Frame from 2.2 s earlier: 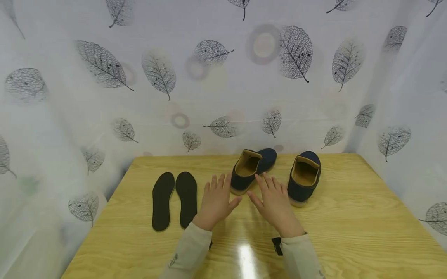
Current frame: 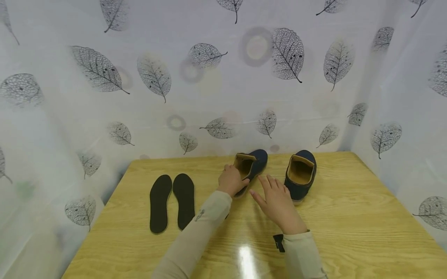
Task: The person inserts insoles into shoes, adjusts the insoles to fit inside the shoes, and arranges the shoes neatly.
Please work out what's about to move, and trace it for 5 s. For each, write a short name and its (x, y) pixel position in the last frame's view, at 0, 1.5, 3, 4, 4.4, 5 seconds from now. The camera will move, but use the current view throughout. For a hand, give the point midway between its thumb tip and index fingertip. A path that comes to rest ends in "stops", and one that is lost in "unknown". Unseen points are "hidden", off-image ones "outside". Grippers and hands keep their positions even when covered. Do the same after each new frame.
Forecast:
navy slip-on shoe: (249, 168) (225, 183) (220, 211) stops
black insole: (160, 203) (160, 203) (160, 203) (161, 199) (163, 198) (180, 175)
left hand: (240, 176) (222, 189) (189, 188) (157, 208) (157, 206) (175, 184)

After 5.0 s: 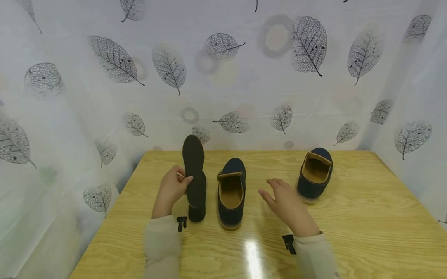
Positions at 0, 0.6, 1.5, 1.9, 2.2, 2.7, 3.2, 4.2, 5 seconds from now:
black insole: (194, 169) (231, 153) (243, 178) (237, 187) (244, 188) (248, 187) (259, 187) (235, 208) (229, 202)
left hand: (188, 178) (235, 169) (231, 177) (229, 183) (239, 187) (248, 186) (228, 173) (225, 174) (224, 174)
right hand: (263, 186) (246, 181) (255, 190) (249, 194) (250, 191) (254, 190) (260, 189) (233, 207) (222, 191)

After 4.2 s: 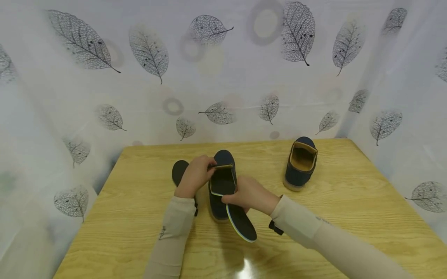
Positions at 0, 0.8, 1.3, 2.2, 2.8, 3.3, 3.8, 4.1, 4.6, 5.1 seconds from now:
black insole: (230, 203) (222, 198) (217, 179) (218, 185) (216, 181) (217, 182) (219, 180) (220, 178) (222, 187) (222, 187)
right hand: (227, 202) (214, 186) (215, 195) (220, 196) (215, 185) (218, 193) (217, 199) (217, 196) (227, 180) (233, 185)

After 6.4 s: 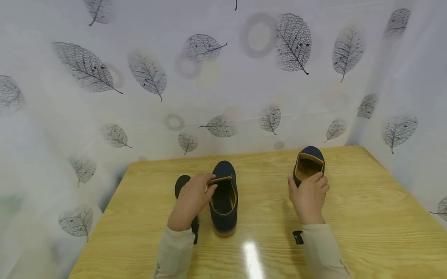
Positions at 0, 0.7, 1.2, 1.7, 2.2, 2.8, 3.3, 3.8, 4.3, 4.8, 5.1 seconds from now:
navy slip-on shoe: (309, 169) (304, 173) (294, 178) (282, 183) (269, 188) (258, 191) stops
black insole: (182, 186) (182, 186) (182, 186) (182, 186) (182, 186) (182, 186) (182, 186) (188, 205) (188, 203) (189, 201) (187, 199)
left hand: (216, 183) (213, 182) (213, 182) (213, 182) (214, 183) (210, 181) (182, 182) (187, 200) (190, 202) (188, 200) (186, 198)
right hand: (306, 176) (305, 185) (295, 189) (284, 192) (275, 196) (264, 200) stops

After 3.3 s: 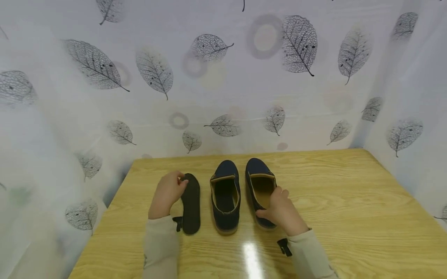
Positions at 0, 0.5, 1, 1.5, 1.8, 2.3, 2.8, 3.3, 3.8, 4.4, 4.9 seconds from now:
navy slip-on shoe: (262, 191) (261, 191) (262, 191) (262, 192) (262, 192) (262, 192) (263, 192) (263, 192) (263, 193) (268, 207) (268, 207)
black insole: (191, 203) (191, 202) (193, 200) (194, 198) (192, 197) (192, 187) (194, 183) (199, 160) (222, 158) (245, 170) (263, 173)
left hand: (186, 180) (190, 198) (193, 200) (191, 198) (189, 196) (187, 189) (184, 185) (191, 167) (217, 166) (253, 175) (248, 175)
right hand: (267, 202) (267, 202) (267, 202) (267, 202) (267, 202) (267, 202) (267, 203) (267, 203) (267, 199) (259, 177) (271, 177)

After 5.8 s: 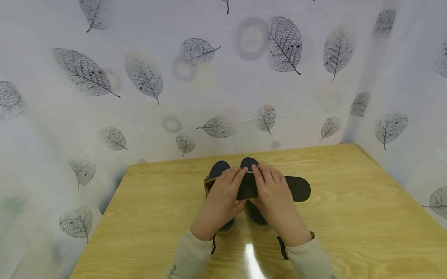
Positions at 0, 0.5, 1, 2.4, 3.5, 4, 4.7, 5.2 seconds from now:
navy slip-on shoe: (255, 206) (255, 206) (258, 194) (257, 194) stops
black insole: (250, 185) (256, 189) (279, 198) (259, 204) (256, 208) (256, 193) (254, 193) (253, 190)
left hand: (245, 183) (251, 186) (241, 180) (255, 172) (256, 174) (253, 173) stops
right hand: (254, 183) (260, 190) (276, 189) (257, 194) (251, 186) (255, 217) (259, 205) (256, 195)

